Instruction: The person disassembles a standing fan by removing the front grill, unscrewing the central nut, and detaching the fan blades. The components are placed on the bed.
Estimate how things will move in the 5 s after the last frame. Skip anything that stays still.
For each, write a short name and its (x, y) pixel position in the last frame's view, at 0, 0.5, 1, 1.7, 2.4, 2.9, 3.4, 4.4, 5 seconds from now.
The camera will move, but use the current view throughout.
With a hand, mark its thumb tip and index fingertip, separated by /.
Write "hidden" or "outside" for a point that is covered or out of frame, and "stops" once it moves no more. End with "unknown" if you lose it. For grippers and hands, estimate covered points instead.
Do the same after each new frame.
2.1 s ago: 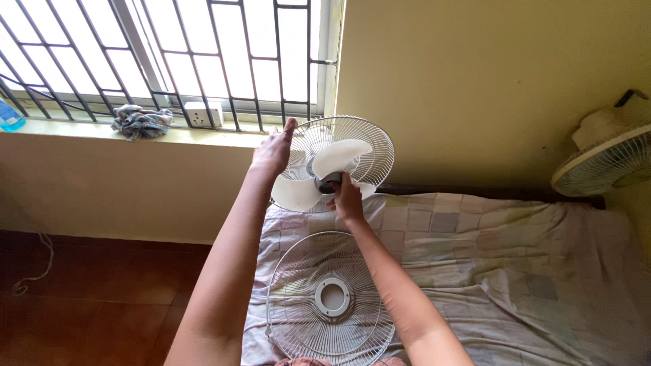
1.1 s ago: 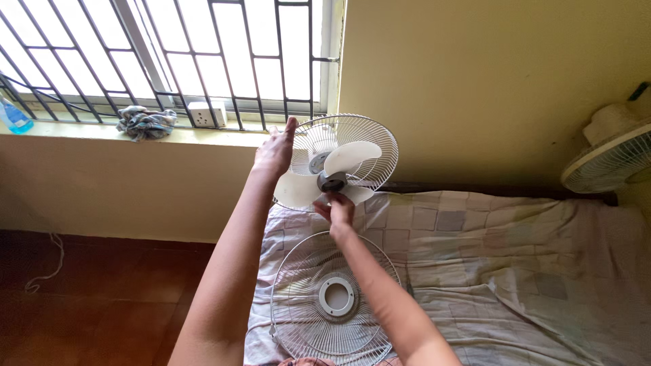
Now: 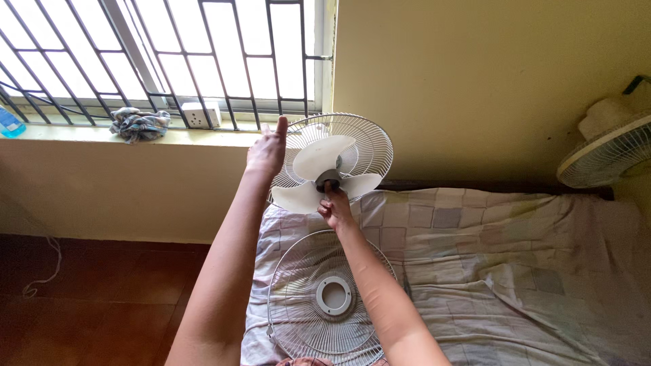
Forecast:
left hand: (284, 118)/(263, 123) (287, 117)/(268, 127) (295, 142)/(285, 121) (315, 120)/(321, 128) (311, 120)/(316, 131) (327, 139)/(318, 109) (288, 131)/(296, 136) (287, 143)/(298, 136) (282, 147)/(295, 140)
right hand: (328, 182)/(328, 186) (327, 187)/(331, 183) (339, 178)/(335, 167) (314, 199)/(315, 193) (316, 184)/(319, 177) (319, 191)/(350, 179) (315, 206)/(310, 193) (313, 221)/(312, 215) (313, 190)/(335, 162)

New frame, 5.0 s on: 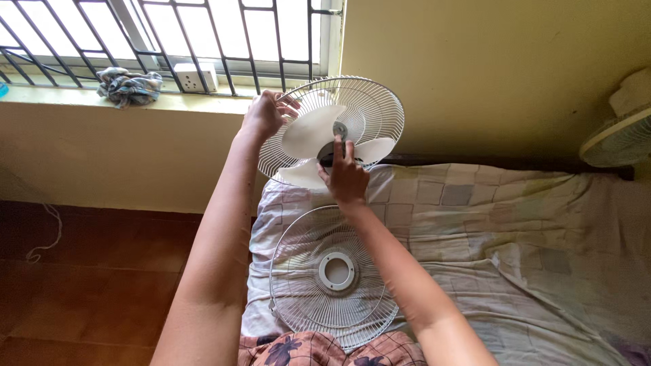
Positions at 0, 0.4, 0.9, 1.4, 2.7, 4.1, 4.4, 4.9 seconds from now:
left hand: (282, 119)/(297, 111) (281, 117)/(296, 109) (286, 111)/(274, 88) (274, 297)/(279, 277) (340, 78)/(327, 94) (334, 85)/(327, 92) stops
right hand: (316, 165)/(339, 136) (315, 164)/(341, 141) (337, 177)/(358, 159) (429, 339)/(436, 299) (315, 160)/(345, 138) (321, 176)/(327, 145) (329, 170)/(329, 155) (326, 178)/(351, 163)

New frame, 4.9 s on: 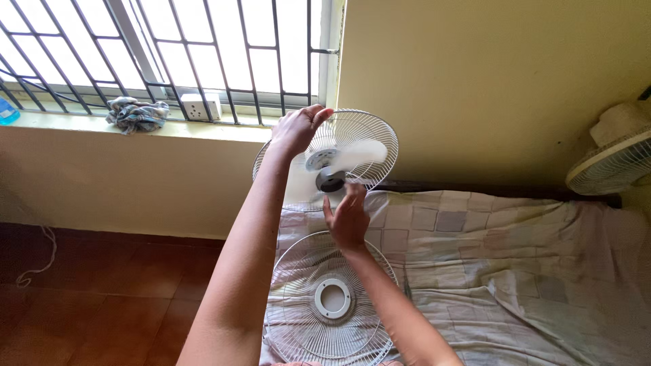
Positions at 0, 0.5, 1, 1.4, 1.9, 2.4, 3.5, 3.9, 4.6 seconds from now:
left hand: (333, 111)/(326, 115) (332, 111)/(325, 113) (334, 109)/(327, 111) (333, 109)/(325, 112) (333, 110)/(326, 114) (335, 111)/(327, 113) (304, 122)/(317, 126) (302, 124)/(307, 128) (314, 121)/(316, 120)
right hand: (325, 197)/(350, 182) (316, 191)/(348, 177) (316, 201)/(348, 164) (331, 194)/(333, 167) (319, 196)/(315, 173) (324, 204)/(331, 185) (317, 179)/(336, 177) (311, 183)/(341, 167) (305, 217)/(305, 216)

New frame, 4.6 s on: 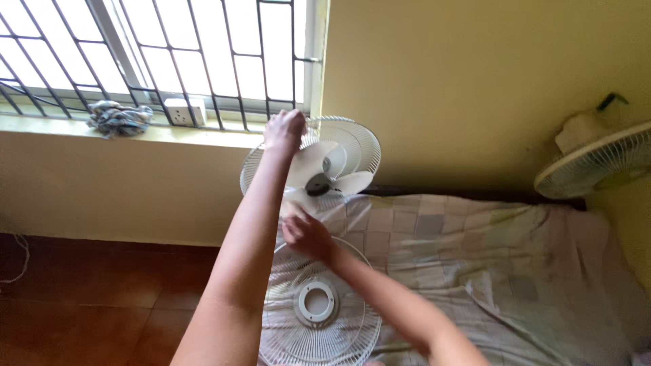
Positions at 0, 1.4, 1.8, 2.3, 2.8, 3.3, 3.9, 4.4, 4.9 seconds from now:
left hand: (299, 131)/(300, 130) (331, 121)/(302, 140) (329, 123)/(300, 145) (329, 122)/(299, 142) (328, 122)/(297, 144) (327, 125)/(297, 147) (296, 136)/(301, 138) (283, 140)/(289, 140) (281, 139)/(288, 143)
right hand: (290, 224)/(290, 223) (303, 192)/(327, 175) (315, 205)/(326, 205) (306, 178)/(332, 184) (302, 199)/(333, 194) (319, 172)/(308, 185) (313, 192)/(313, 172) (318, 186)/(308, 175) (316, 188)/(306, 175)

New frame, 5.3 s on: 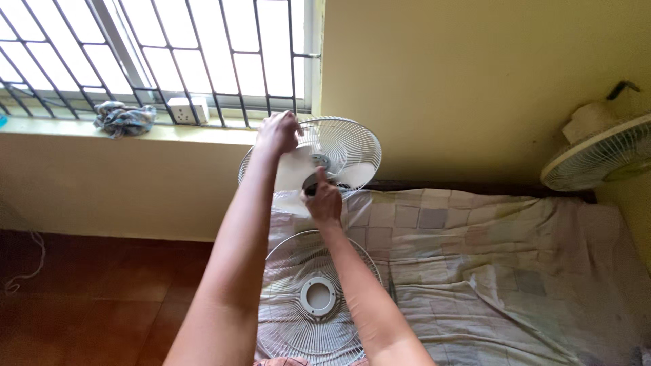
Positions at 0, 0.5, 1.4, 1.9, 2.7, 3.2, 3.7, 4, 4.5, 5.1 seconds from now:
left hand: (290, 137)/(299, 138) (299, 136)/(306, 134) (299, 133)/(305, 131) (303, 135)/(308, 134) (294, 130)/(305, 131) (296, 133)/(307, 134) (294, 130)/(304, 131) (294, 135)/(304, 132) (291, 134)/(302, 132) (283, 133)/(289, 135)
right hand: (301, 192)/(318, 169) (313, 192)/(329, 185) (325, 193)/(336, 187) (302, 192)/(311, 170) (324, 195)/(340, 192) (311, 190)/(344, 177) (311, 190)/(338, 183) (301, 188)/(305, 161) (305, 178)/(312, 180) (299, 187)/(318, 173)

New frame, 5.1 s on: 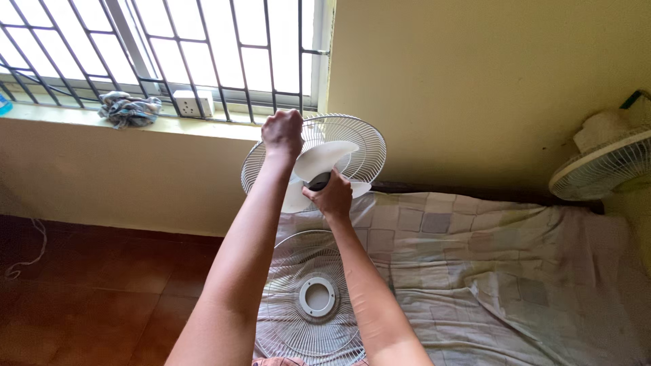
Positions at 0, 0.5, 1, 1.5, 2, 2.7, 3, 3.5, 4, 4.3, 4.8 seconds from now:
left hand: (288, 130)/(293, 132) (291, 132)/(296, 131) (293, 131)/(299, 132) (294, 130)/(298, 131) (292, 129)/(296, 132) (289, 130)/(295, 133) (287, 128)/(294, 135) (288, 131)/(295, 133) (296, 132)/(306, 130) (299, 118)/(287, 91) (306, 205)/(294, 192)
right hand: (302, 186)/(321, 172) (315, 189)/(327, 170) (320, 183)/(325, 179) (321, 182)/(324, 180) (319, 183)/(323, 177) (317, 188)/(325, 175) (318, 187)/(326, 174) (319, 189)/(336, 169) (307, 192)/(324, 167) (316, 207)/(343, 179) (312, 187)/(333, 177)

